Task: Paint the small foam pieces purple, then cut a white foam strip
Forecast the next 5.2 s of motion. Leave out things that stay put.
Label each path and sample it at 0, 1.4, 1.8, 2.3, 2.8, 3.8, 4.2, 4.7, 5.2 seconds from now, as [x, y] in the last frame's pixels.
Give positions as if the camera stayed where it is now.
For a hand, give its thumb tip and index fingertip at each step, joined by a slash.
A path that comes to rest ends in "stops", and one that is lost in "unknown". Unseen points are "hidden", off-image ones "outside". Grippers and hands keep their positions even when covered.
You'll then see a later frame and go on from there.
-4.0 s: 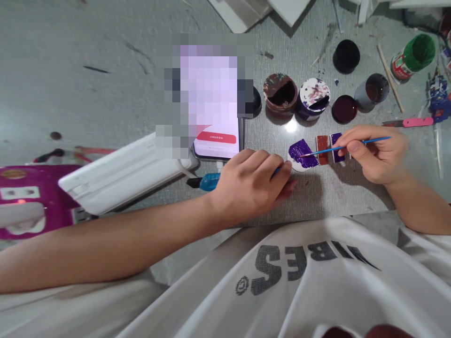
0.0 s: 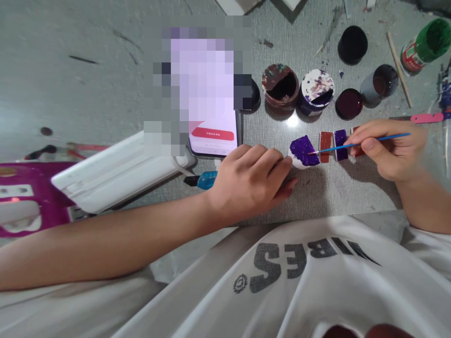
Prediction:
thin blue paintbrush: [359, 144] [365, 152] [363, 152] [360, 152] [357, 151] [351, 148] [352, 149] [357, 151] [357, 152]
right hand: [355, 147]/[350, 145] [362, 151]/[358, 152] [357, 154]/[353, 154] [355, 154]/[350, 153] [353, 155]/[348, 152] [346, 154]/[342, 150] [348, 154]/[344, 149] [351, 153]/[347, 151] [355, 152]/[350, 152]

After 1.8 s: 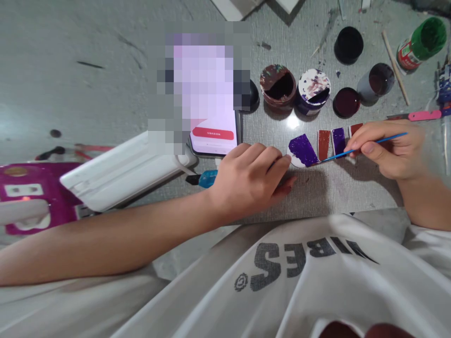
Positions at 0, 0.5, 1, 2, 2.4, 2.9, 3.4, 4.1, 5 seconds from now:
thin blue paintbrush: [360, 149] [357, 149] [354, 148] [348, 146] [349, 146] [354, 148] [354, 149] [423, 68] [395, 55]
right hand: [354, 151]/[349, 151] [352, 151]/[347, 150] [350, 153]/[345, 149] [343, 152]/[339, 147] [345, 151]/[341, 147] [349, 150]/[344, 149] [352, 149]/[347, 149] [449, 34]/[400, 65] [395, 24]/[373, 64]

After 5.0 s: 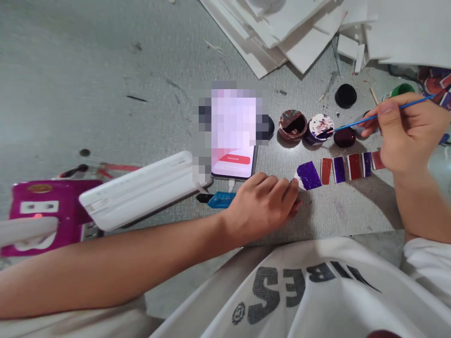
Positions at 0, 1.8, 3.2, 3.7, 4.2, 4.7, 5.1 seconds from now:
thin blue paintbrush: [381, 115] hidden [343, 181] [345, 184] stops
left hand: [298, 195]/[294, 185] [298, 204]/[298, 191] [300, 204]/[297, 188] [297, 206]/[297, 194] stops

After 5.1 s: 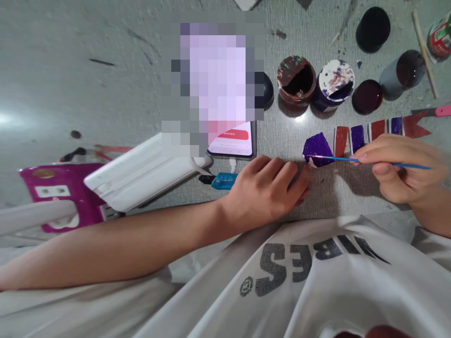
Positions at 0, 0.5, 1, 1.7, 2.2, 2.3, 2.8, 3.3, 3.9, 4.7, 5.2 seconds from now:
thin blue paintbrush: [367, 161] [366, 162] [367, 160] [367, 161] [365, 158] [365, 155] [364, 158] [365, 160] [380, 162] [369, 160] [371, 166]
left hand: [307, 186]/[310, 170] [309, 187]/[305, 179] [310, 188]/[306, 173] [310, 186]/[307, 169] [310, 186]/[306, 171] [309, 187]/[306, 171] [307, 186]/[308, 172] [308, 186]/[307, 172] [307, 186]/[308, 171] [307, 185]/[301, 164] [308, 184]/[301, 162]
right hand: [364, 169]/[353, 167] [363, 170]/[350, 170] [362, 170]/[349, 165] [360, 170]/[349, 168] [358, 166]/[346, 162] [359, 166]/[348, 163] [354, 168]/[345, 165] [357, 170]/[347, 168] [345, 171]/[337, 156] [363, 169]/[354, 170] [365, 171]/[357, 174]

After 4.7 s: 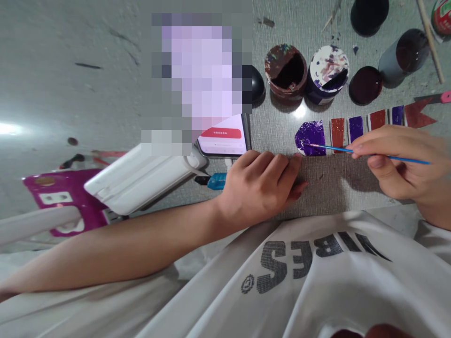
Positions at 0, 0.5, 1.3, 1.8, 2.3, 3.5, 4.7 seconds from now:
thin blue paintbrush: [367, 154] [370, 160] [370, 161] [378, 164] [381, 161] [380, 157] [373, 155]
right hand: [361, 163]/[351, 165] [364, 166]/[355, 170] [364, 166]/[354, 169] [363, 171]/[360, 167] [372, 171]/[364, 167] [369, 163]/[362, 160] [367, 161]/[355, 162]

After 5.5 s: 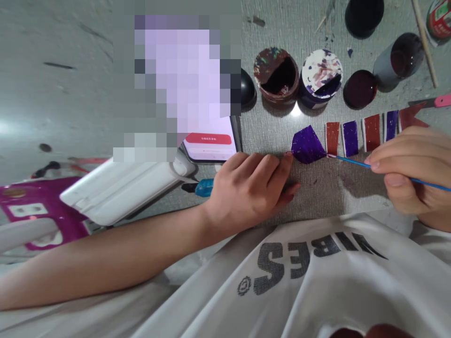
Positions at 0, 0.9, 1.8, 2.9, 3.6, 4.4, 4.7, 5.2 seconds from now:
thin blue paintbrush: [389, 172] [388, 180] [375, 183] [367, 187] outside outside outside [417, 139]
left hand: [296, 181]/[291, 158] [297, 183]/[292, 158] [297, 182]/[291, 158] [298, 182]/[290, 157] [293, 180]/[289, 160] [287, 179]/[288, 167] [286, 178]/[285, 167] [290, 180]/[286, 168]
right hand: [379, 173]/[370, 175] [374, 188]/[369, 186] [360, 191]/[356, 185] [361, 197]/[355, 195] outside outside [449, 119]/[442, 117] [409, 141]/[398, 136]

